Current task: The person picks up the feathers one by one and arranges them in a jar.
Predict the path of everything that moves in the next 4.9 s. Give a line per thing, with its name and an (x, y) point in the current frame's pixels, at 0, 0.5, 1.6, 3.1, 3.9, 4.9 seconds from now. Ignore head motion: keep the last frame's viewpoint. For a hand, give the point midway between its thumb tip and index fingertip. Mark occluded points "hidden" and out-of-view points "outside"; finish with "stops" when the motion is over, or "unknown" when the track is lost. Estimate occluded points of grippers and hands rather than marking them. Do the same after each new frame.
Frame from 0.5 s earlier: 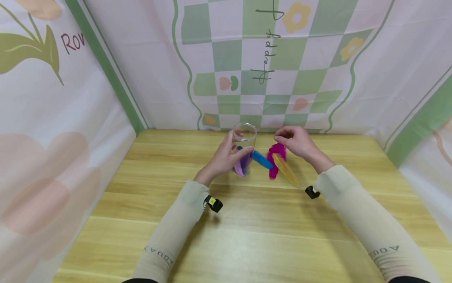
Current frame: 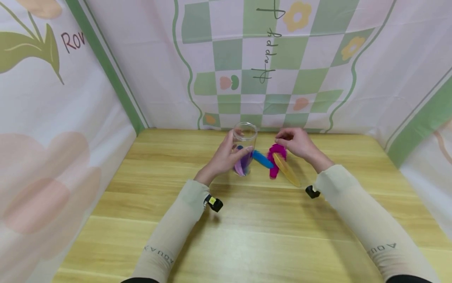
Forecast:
right hand: (285, 140) (286, 143) (286, 152) (284, 158) stops

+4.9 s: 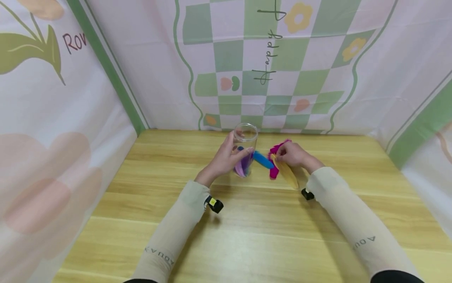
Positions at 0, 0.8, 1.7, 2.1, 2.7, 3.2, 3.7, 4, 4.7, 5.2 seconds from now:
yellow feather: (285, 171) (285, 171) (282, 170) (281, 169) (280, 168) (279, 167) (278, 168) (277, 168) stops

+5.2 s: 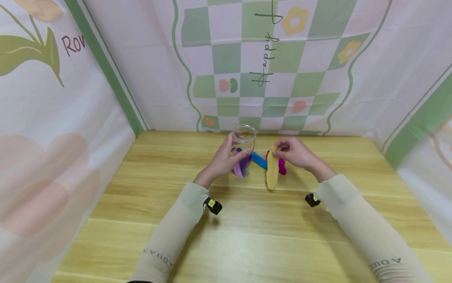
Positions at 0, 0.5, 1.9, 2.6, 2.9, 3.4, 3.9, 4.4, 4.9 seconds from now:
yellow feather: (272, 168) (272, 166) (270, 160) (269, 154) (269, 150) (269, 143) (268, 138) (266, 135) (265, 132)
right hand: (283, 153) (282, 151) (281, 147) (282, 141) (284, 137) (285, 131) (284, 125) (283, 123) (283, 118)

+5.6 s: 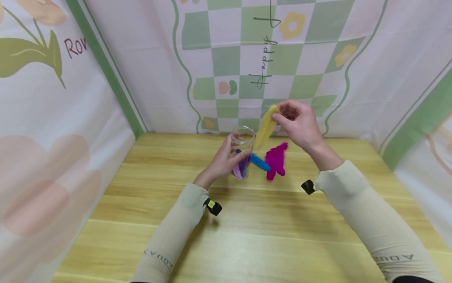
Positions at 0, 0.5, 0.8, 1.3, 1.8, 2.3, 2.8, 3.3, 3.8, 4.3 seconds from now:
yellow feather: (266, 127) (265, 122) (265, 118) (263, 112) (253, 119) (249, 131) (246, 135) (245, 138) (244, 144) (241, 162)
right hand: (281, 113) (282, 107) (282, 103) (279, 97) (268, 107) (263, 118) (258, 124) (255, 125) stops

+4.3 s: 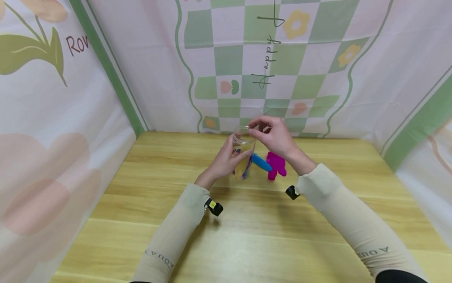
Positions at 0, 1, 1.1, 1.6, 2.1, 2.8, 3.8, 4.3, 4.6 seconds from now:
right hand: (257, 129) (267, 130) (268, 130) (274, 131) (280, 134) (281, 139) (290, 144) (293, 146) (297, 146)

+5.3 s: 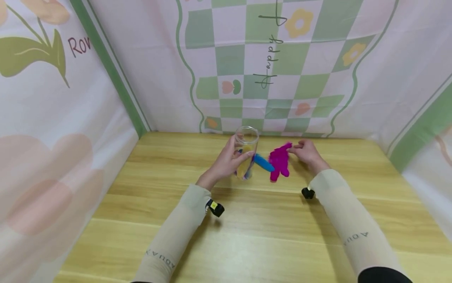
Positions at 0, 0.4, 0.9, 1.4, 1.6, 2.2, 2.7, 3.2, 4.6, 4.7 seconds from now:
magenta feather: (281, 151) (281, 151) (281, 152) (280, 152) (280, 151) (279, 151) (287, 151) (291, 147) stops
right hand: (304, 145) (302, 145) (298, 146) (296, 146) (295, 146) (294, 147) (302, 143) (306, 139) (303, 146) (302, 145)

